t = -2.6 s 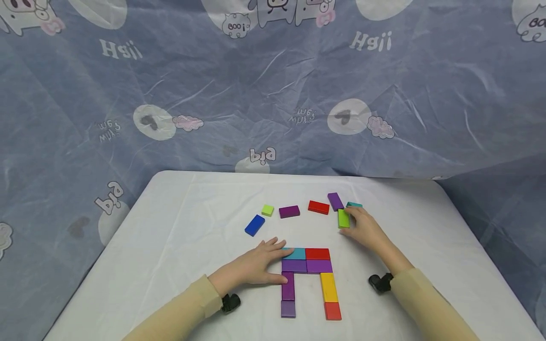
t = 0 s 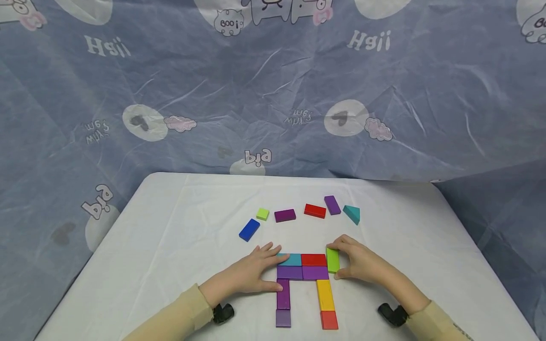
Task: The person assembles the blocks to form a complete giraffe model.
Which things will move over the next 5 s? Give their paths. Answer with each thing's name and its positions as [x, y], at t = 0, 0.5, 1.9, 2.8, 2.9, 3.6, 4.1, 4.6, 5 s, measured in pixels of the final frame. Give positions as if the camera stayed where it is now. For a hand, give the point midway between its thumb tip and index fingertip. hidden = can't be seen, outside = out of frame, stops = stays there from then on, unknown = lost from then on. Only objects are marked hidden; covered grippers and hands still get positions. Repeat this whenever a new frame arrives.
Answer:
violet rectangular block: [332, 205] [332, 205] [333, 211] [334, 234] [334, 234] [332, 237] stops
right hand: [336, 263] [337, 238] [335, 211] [337, 233] [339, 233] [338, 237] [337, 238] [338, 229] [335, 215]

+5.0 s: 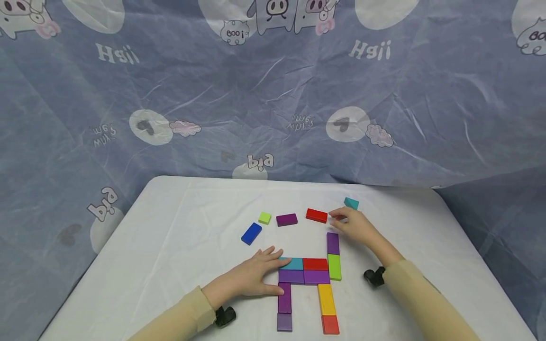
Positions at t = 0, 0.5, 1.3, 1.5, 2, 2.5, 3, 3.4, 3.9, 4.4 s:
red rectangular block: [317, 216] [317, 216] [317, 216] [323, 216] [333, 217] stops

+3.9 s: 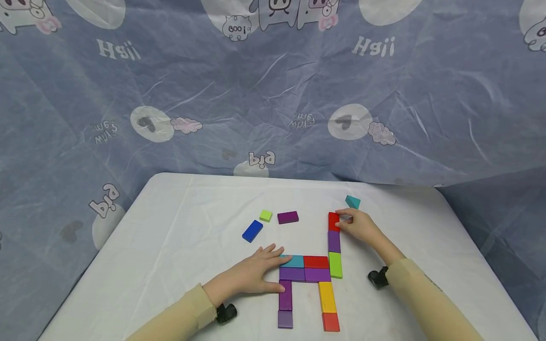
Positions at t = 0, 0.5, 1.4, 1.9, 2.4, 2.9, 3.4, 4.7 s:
dark purple rectangular block: [288, 217] [288, 217] [288, 217] [287, 217] [289, 208] [320, 192] [333, 201] [334, 203]
right hand: [343, 220] [340, 213] [296, 215] [293, 221] [296, 211] [327, 194] [341, 202] [341, 201]

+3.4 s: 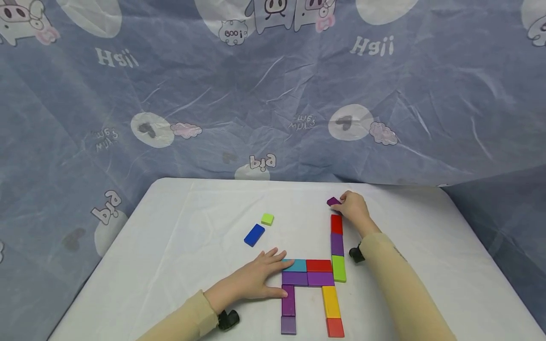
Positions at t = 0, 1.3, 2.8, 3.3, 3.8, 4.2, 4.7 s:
right hand: [343, 204] [343, 202] [343, 218] [342, 220] [341, 218] [327, 208] [289, 206]

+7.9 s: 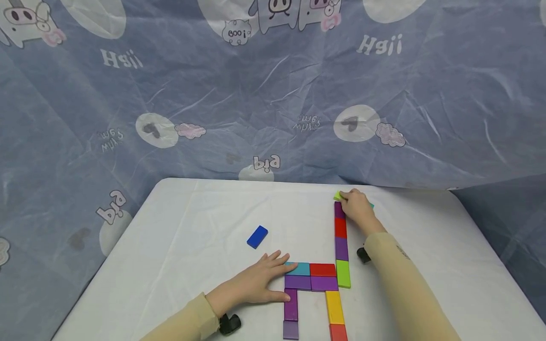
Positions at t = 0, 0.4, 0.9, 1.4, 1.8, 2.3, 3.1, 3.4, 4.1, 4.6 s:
teal triangular block: [372, 206] [372, 206] [372, 206] [372, 206] [372, 206] [365, 209] [359, 203] [354, 201] stops
right hand: [348, 196] [350, 197] [350, 197] [350, 198] [351, 198] [371, 197] [370, 201] [366, 199] [364, 198] [358, 195]

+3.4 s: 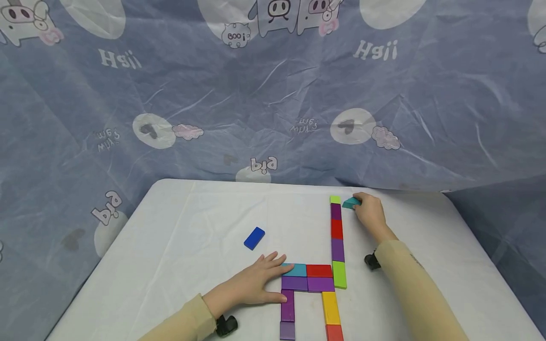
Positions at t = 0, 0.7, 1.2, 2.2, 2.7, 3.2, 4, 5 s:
right hand: [362, 200] [360, 199] [354, 197] [336, 204] [337, 205] [337, 204] [357, 199] [357, 199]

